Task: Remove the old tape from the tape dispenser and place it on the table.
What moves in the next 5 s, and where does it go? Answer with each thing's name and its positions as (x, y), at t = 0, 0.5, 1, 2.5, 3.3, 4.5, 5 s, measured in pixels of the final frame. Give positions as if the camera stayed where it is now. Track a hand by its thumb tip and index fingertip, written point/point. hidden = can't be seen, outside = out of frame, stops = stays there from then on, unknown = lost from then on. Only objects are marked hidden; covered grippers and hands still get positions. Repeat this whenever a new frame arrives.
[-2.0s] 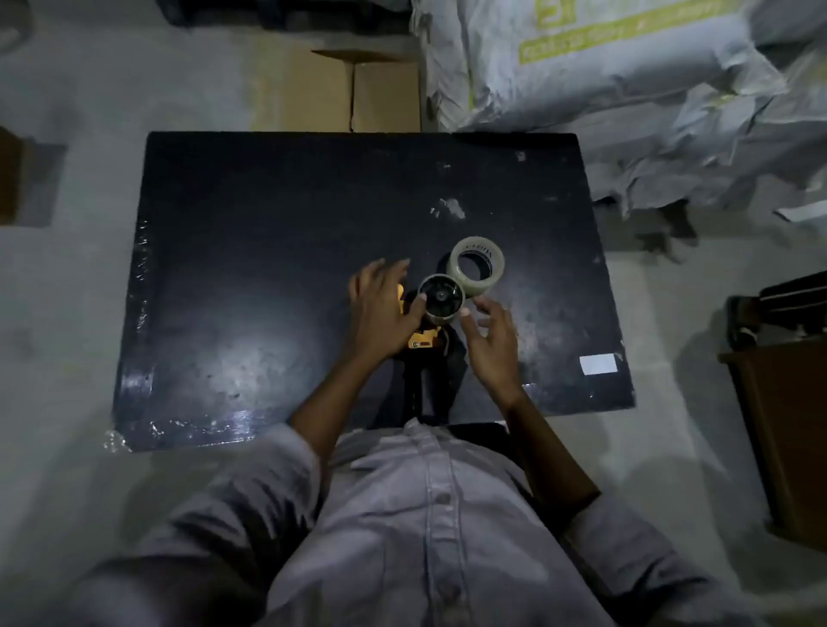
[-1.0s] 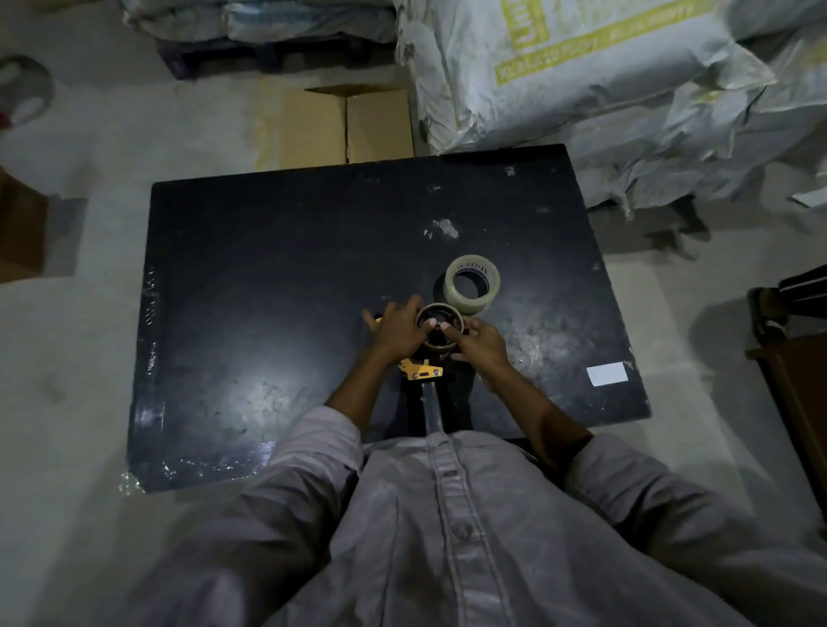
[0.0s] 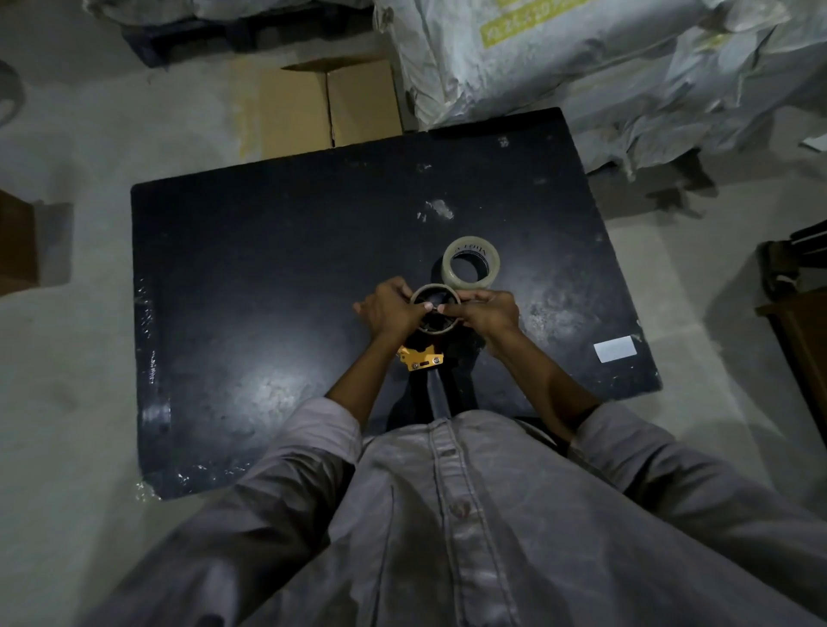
nearly empty tape roll: (435, 309) (432, 311) (428, 313) (429, 309) (428, 307) (484, 345) (481, 351)
left hand: (433, 297)/(412, 297) (417, 295)/(404, 303) (406, 313)/(403, 309) (404, 340)/(414, 295) (405, 338)/(412, 294) (369, 333)/(379, 305) (396, 317)/(401, 297)
right hand: (439, 305)/(454, 295) (437, 313)/(447, 296) (435, 312)/(446, 300) (429, 309)/(445, 310) (425, 306)/(451, 308) (485, 322)/(489, 310) (453, 272)/(483, 244)

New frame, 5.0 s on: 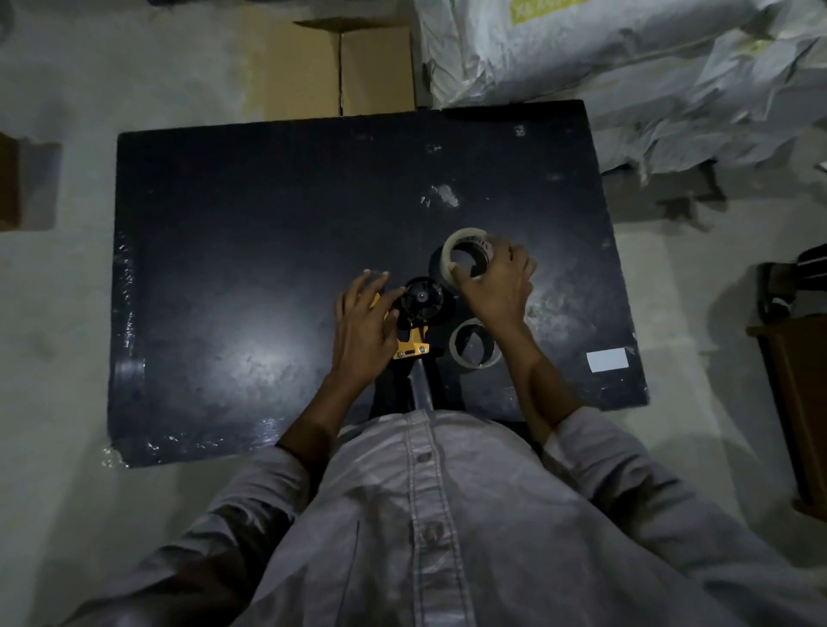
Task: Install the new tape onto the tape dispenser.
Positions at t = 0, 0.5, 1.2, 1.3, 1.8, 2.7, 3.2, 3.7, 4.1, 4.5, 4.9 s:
full roll of clear tape: (469, 256) (469, 252) (425, 278) (423, 291) (424, 325) (428, 280) (423, 281) stops
left hand: (389, 304)/(396, 284) (382, 301)/(389, 279) (420, 290)/(397, 251) (420, 297)/(398, 261) (407, 290)/(398, 299) (404, 279)/(412, 263) (399, 284)/(400, 263) (398, 286)/(396, 267) (398, 285)/(390, 267) (401, 287)/(394, 269) (399, 290)/(389, 277)
right hand: (452, 264)/(487, 237) (437, 260)/(496, 225) (410, 311)/(456, 236) (409, 314)/(446, 245) (446, 301)/(451, 294) (452, 275)/(463, 266) (443, 283)/(456, 276) (447, 284)/(454, 282) (443, 286)/(454, 282) stops

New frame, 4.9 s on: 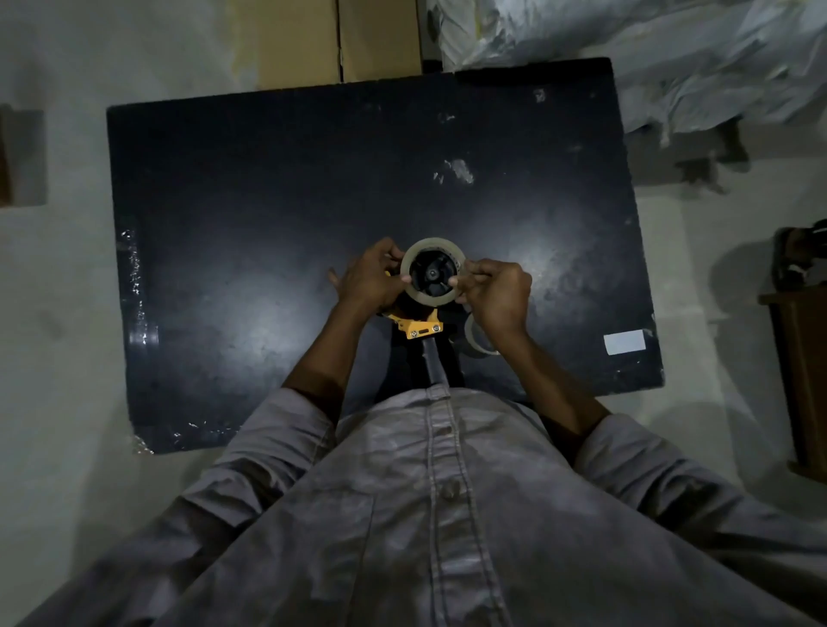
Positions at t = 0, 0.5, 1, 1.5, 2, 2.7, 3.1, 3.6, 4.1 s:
left hand: (414, 276)/(402, 263) (416, 273)/(410, 250) (424, 280)/(416, 261) (457, 311)/(408, 248) (447, 276)/(400, 240) (450, 282)/(396, 255) (414, 249)/(418, 252) (395, 260)/(402, 252) (397, 265)/(406, 256)
right hand: (458, 278)/(466, 268) (469, 261)/(468, 257) (471, 272)/(478, 266) (447, 265)/(462, 244) (457, 262)/(459, 241) (449, 258)/(449, 237) (441, 245)/(423, 235) (443, 250)/(439, 243) (440, 246)/(432, 242)

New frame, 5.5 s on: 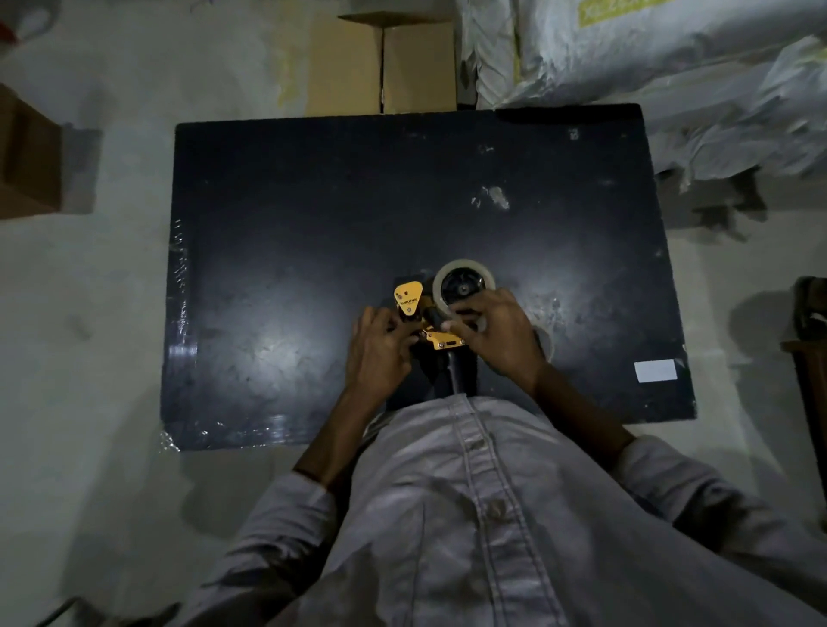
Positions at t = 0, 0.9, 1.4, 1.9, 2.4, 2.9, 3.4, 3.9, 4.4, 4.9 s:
left hand: (407, 336)/(414, 321) (393, 327)/(394, 320) (443, 310)/(427, 282) (423, 309)/(428, 300) (420, 302)/(428, 293) (433, 292)/(429, 289) (424, 298)/(427, 286) (425, 299)/(424, 298) (429, 299)/(424, 297) (427, 299)/(416, 298)
right hand: (447, 320)/(457, 303) (445, 305)/(483, 258) (446, 320)/(455, 247) stops

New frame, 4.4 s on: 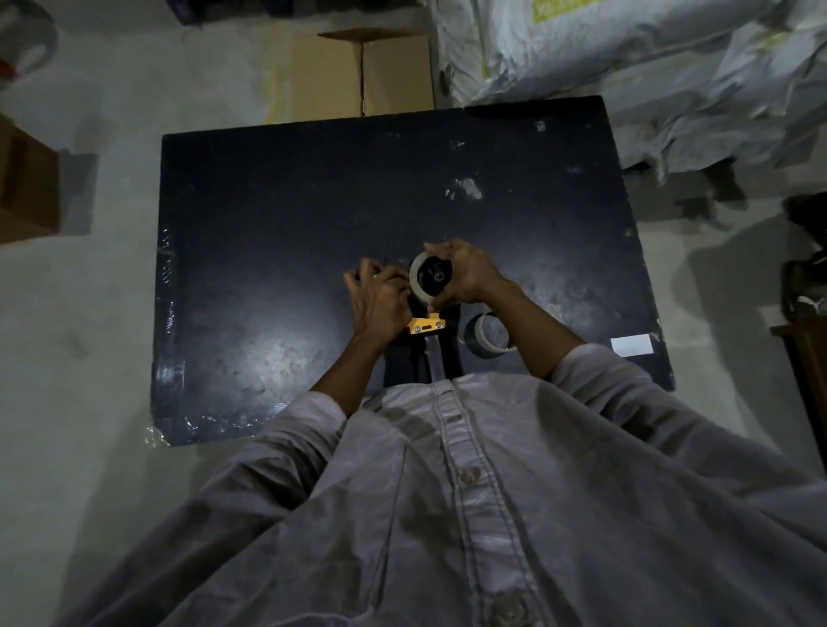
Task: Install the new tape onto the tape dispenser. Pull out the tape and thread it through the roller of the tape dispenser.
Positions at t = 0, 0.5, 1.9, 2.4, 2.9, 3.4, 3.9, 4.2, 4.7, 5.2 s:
full roll of clear tape: (433, 275) (432, 276) (423, 279) (419, 280) (416, 281) (413, 280) (414, 280) (416, 280) (420, 278) (414, 280)
yellow and black tape dispenser: (425, 318) (425, 318) (419, 324) (417, 325) (411, 326) (411, 326) (409, 326) (412, 325) (416, 324) (410, 328)
left hand: (407, 287)/(404, 287) (406, 288)/(397, 289) (400, 303)/(392, 312) (396, 314)/(388, 317) (373, 355)/(365, 356) (371, 360)/(366, 358) (339, 305)/(336, 277) (381, 295)/(391, 252) (383, 294)/(395, 258) (372, 341)/(357, 332)
right hand: (428, 307)/(431, 241) (426, 306)/(428, 239) (422, 348)/(459, 310) (421, 346)/(453, 320) (418, 346)/(448, 322) (421, 345)/(451, 318) (448, 303)/(445, 265) (459, 314)/(437, 266) (465, 324)/(444, 266) (418, 326)/(419, 288)

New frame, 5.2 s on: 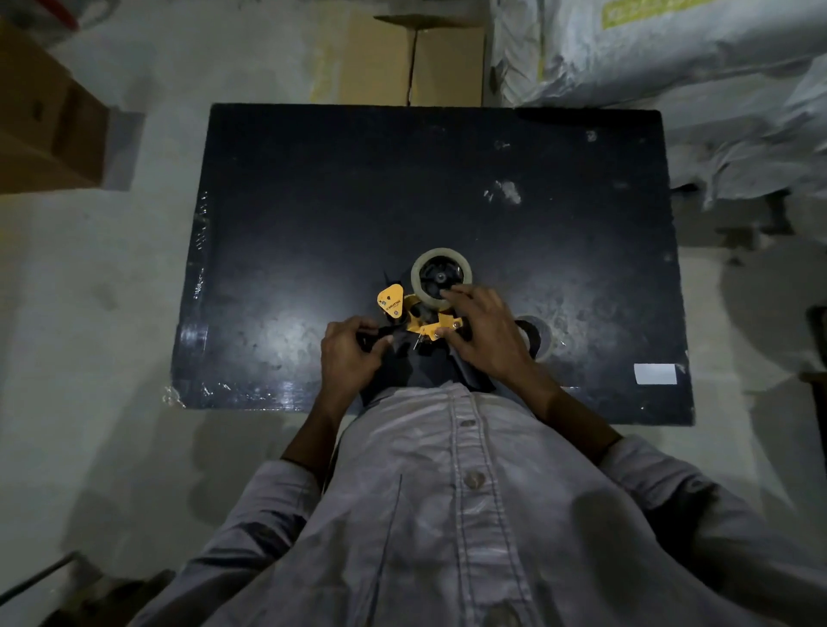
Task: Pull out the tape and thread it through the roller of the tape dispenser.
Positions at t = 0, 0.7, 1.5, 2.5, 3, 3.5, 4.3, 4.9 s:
full roll of clear tape: (442, 278) (443, 276) (435, 285) (436, 285) (436, 284) (436, 286) (447, 298) (468, 303)
yellow and black tape dispenser: (432, 324) (427, 325) (434, 334) (434, 333) (435, 333) (433, 334) (439, 348) (461, 354)
left hand: (392, 333)/(378, 322) (389, 341)/(385, 339) (395, 356)/(389, 352) (396, 348)/(401, 344) (395, 344)/(402, 344) (391, 350)/(398, 354) (382, 352)/(386, 351) (363, 326)/(360, 333)
right hand: (441, 324)/(446, 287) (425, 342)/(447, 310) (424, 345)/(463, 306) (474, 306)/(470, 329) (486, 302)/(473, 330) (458, 301)/(445, 352) (461, 333)/(454, 372) (480, 339)/(474, 376)

